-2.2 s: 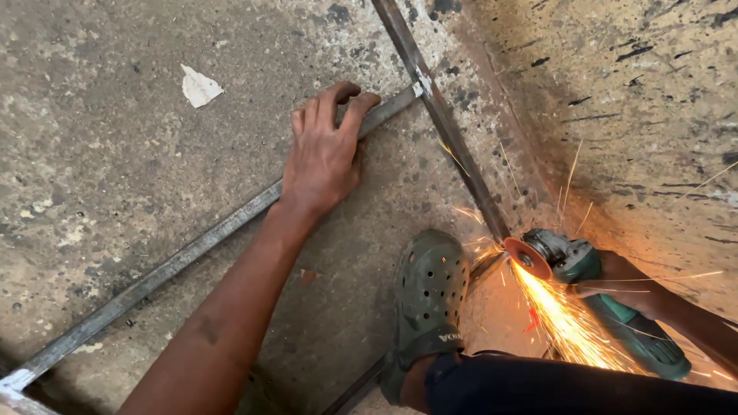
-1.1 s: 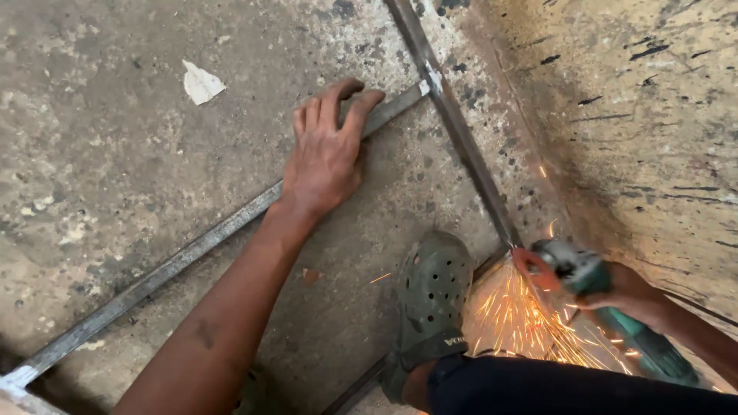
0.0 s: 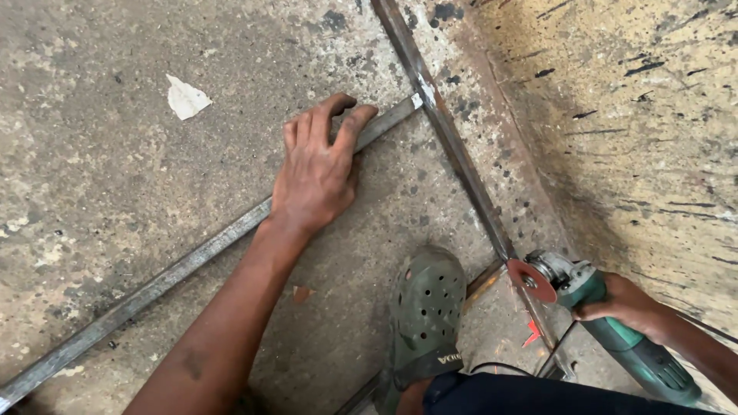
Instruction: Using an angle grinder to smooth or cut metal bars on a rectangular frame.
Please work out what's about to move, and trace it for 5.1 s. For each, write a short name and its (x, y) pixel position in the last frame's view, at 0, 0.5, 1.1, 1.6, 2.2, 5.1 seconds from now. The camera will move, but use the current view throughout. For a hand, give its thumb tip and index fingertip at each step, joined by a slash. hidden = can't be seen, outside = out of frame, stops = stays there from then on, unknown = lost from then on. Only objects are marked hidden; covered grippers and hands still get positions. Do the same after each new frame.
left hand: (344, 159)/(370, 107) (349, 163)/(367, 110) (349, 160)/(368, 109) (333, 166)/(369, 112) (360, 164)/(358, 108) unknown
right hand: (575, 316)/(577, 298) (563, 313)/(563, 292) (563, 308)/(568, 291) (577, 319)/(577, 295) (575, 304)/(576, 286) unknown

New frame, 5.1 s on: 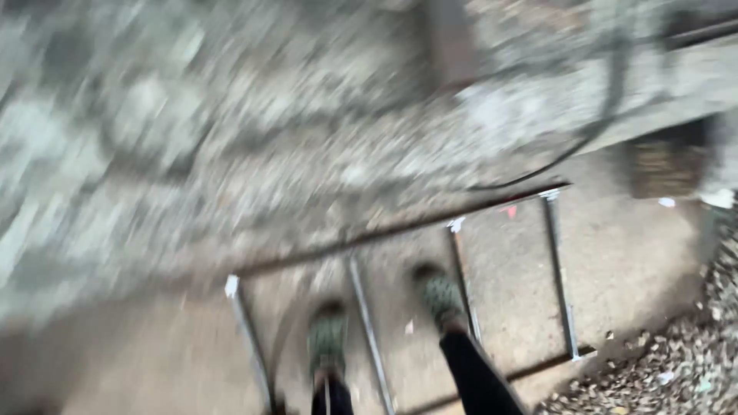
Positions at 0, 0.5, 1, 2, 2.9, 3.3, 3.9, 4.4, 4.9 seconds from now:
green angle grinder with red disc: hidden hidden outside outside (495, 412) (491, 407) (471, 411) (448, 413) (452, 413)

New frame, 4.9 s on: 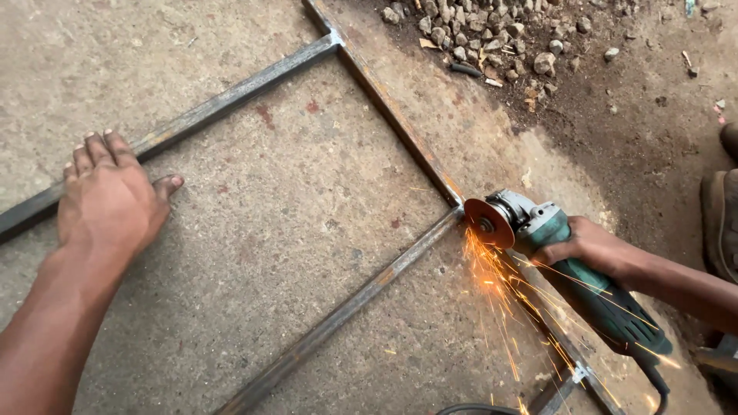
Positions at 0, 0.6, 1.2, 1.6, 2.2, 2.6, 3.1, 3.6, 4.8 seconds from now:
green angle grinder with red disc: (573, 273) (569, 273) (552, 239) (548, 237) (547, 237) (550, 243) (565, 265) (569, 269) (563, 263)
left hand: (171, 177)/(103, 132) (177, 181)/(104, 132) (181, 188)/(105, 133) (187, 188)/(111, 136) (187, 189)/(110, 136) (188, 188)/(111, 134) (187, 188)/(106, 130) (177, 179)/(106, 129) (165, 184)/(110, 124)
right hand: (537, 259)/(540, 252) (534, 258)/(536, 250) (519, 228)/(519, 222) (510, 225)/(514, 216) (520, 226)/(511, 221) (521, 235)/(519, 228) (531, 253)/(531, 244) (530, 256)/(536, 248) (531, 252)/(529, 243)

